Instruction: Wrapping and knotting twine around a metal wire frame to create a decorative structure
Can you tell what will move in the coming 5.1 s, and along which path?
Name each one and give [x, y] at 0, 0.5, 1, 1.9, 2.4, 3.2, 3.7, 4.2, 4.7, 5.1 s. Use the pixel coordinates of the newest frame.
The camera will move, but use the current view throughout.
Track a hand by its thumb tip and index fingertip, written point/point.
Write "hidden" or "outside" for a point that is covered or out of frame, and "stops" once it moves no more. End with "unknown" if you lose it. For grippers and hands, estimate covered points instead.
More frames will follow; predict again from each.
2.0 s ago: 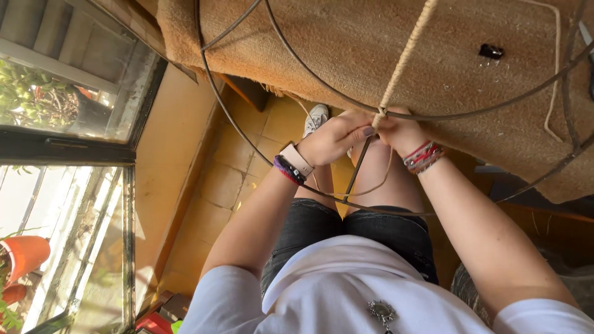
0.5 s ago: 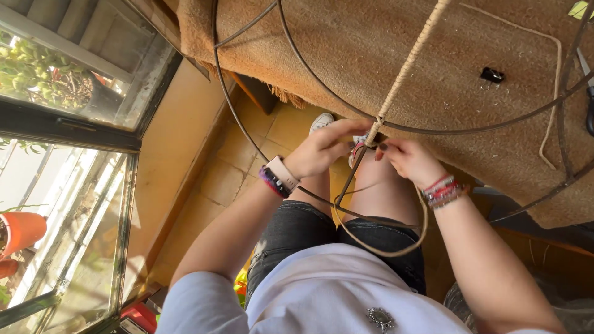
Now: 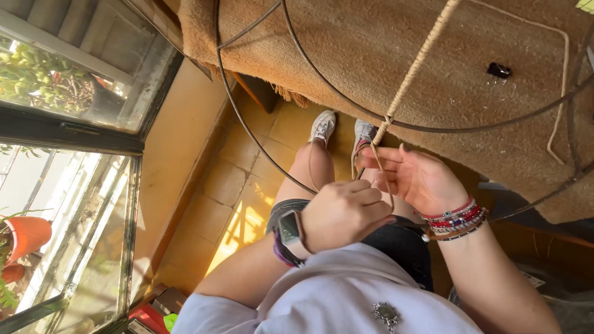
beige twine strand: [379, 165] [379, 155] [385, 148] [377, 160] [379, 147] [363, 177] [384, 156] [374, 173] [370, 162] [374, 156]
left hand: [391, 212]/[376, 211] [345, 154]/[351, 154] [349, 154]/[360, 122] [287, 130]/[281, 147] [363, 145]/[380, 131] [328, 140]/[311, 160] [337, 147]/[336, 105] [376, 208]/[365, 212] [323, 106]/[307, 128] [288, 102]/[286, 114]
right hand: [393, 153]/[361, 156] [384, 156]/[373, 160] [385, 160]/[378, 166] [382, 162]/[368, 157] [385, 148]/[381, 155] [378, 159]/[370, 165] [390, 156]/[383, 158] [390, 170]/[371, 175] [377, 161]/[369, 169] [382, 160]/[373, 171]

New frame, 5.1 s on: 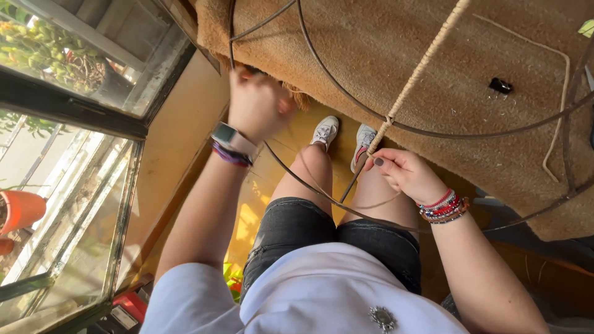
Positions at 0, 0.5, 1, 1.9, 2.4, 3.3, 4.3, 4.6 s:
beige twine strand: [371, 156] [366, 155] [368, 162] [372, 164] [373, 156] [389, 170] [451, 211] [453, 217]
left hand: [292, 97]/[289, 109] [358, 154]/[353, 153] [279, 110]/[273, 130] [331, 182]/[314, 188] [365, 159]/[368, 157] [304, 198]/[300, 200] [437, 201]/[435, 203] [451, 211]/[449, 208]
right hand: [378, 161]/[369, 171] [369, 156]/[361, 145] [372, 165]/[363, 171] [377, 171]/[365, 165] [380, 149]/[380, 142] [397, 178]/[399, 171] [480, 229]/[473, 229] [476, 224]/[468, 230]

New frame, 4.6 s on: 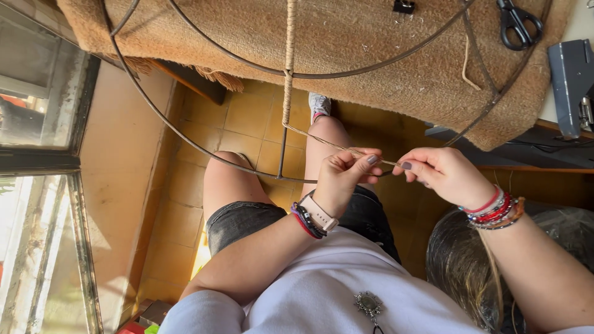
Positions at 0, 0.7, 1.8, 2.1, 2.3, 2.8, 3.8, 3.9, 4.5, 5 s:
beige twine strand: [382, 161] [399, 170] [415, 170] [374, 156] [311, 134] [302, 124] [287, 134] [300, 139] [290, 136] [292, 139]
left hand: [377, 156]/[378, 153] [394, 162]/[395, 157] [411, 163]/[408, 169] [405, 161]/[396, 179] [385, 176]/[377, 186] [272, 119]/[279, 108] [265, 173]/[266, 156] [281, 156]/[273, 115] [272, 145]/[270, 147] [211, 128]/[209, 141]
right hand: [404, 162]/[399, 169] [411, 175]/[405, 183] [435, 161]/[426, 173] [395, 198]/[383, 200] [325, 149]/[318, 122] [301, 121]/[312, 131] [296, 135]/[285, 142] [303, 136]/[299, 148] [312, 125]/[308, 124] [300, 136]/[294, 147]

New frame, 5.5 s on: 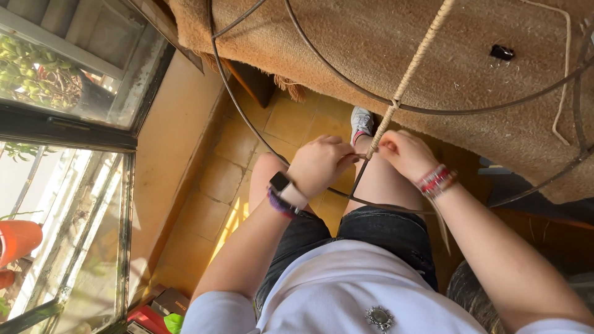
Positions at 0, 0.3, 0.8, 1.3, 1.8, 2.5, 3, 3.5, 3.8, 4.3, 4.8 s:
beige twine strand: [371, 153] [370, 177] [370, 155] [367, 171] [381, 168] [354, 167] [326, 178] [323, 167] [328, 177] [332, 194] [333, 179]
left hand: [361, 163]/[357, 161] [382, 212]/[367, 218] [364, 160]/[378, 143] [392, 243]/[381, 245] [361, 170]/[361, 154] [348, 173]/[336, 175] [301, 186]/[298, 192] [298, 176]/[292, 175] [302, 185]/[300, 191] [324, 205]/[323, 211] [317, 183]/[320, 186]
right hand: [378, 151]/[379, 149] [380, 168]/[356, 172] [368, 159]/[377, 170] [384, 174]/[359, 171] [392, 175]/[387, 182] [388, 176]/[378, 180] [363, 182]/[355, 183] [358, 188]/[350, 187] [347, 182]/[338, 177] [342, 175]/[336, 175] [358, 184]/[341, 175]

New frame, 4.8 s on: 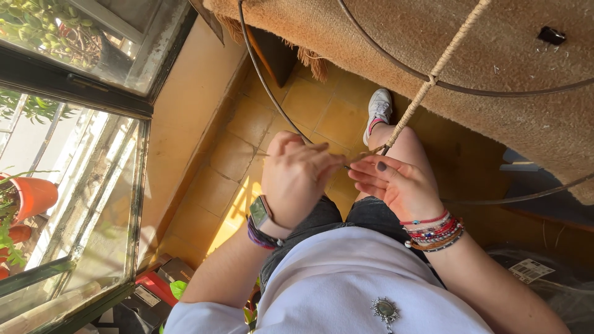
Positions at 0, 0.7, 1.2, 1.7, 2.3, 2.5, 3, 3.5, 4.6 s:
beige twine strand: [353, 160] [401, 155] [386, 143] [389, 157] [384, 148] [382, 145] [385, 145] [381, 150] [379, 154]
left hand: [337, 162]/[339, 164] [365, 180]/[351, 164] [370, 148]/[378, 142] [380, 213]/[377, 215] [358, 151]/[374, 137] [365, 152]/[380, 138] [366, 152]/[375, 127] [367, 150]/[364, 147] [364, 153]/[368, 150]
right hand: [377, 167]/[360, 156] [412, 158]/[410, 170] [373, 135]/[374, 134] [397, 158]/[382, 162] [384, 143]/[381, 152] [378, 136]/[376, 141] [398, 143]/[404, 151] [380, 143]/[385, 138] [374, 137]/[384, 131]

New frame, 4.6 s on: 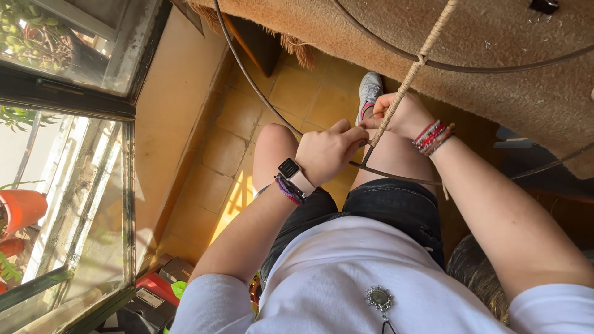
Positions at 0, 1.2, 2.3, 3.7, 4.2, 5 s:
beige twine strand: [373, 142] [371, 143] [377, 148] [357, 158] [390, 155] [367, 152]
left hand: [358, 143]/[362, 139] [355, 145]/[356, 143] [351, 153]/[342, 153] [338, 173]/[333, 170] [362, 169]/[358, 150] [357, 157]/[352, 155]
right hand: [368, 125]/[377, 117] [367, 139]/[373, 141] [383, 146]/[393, 154] [371, 178]/[363, 174] [395, 158]/[395, 151] [360, 141]/[368, 147]

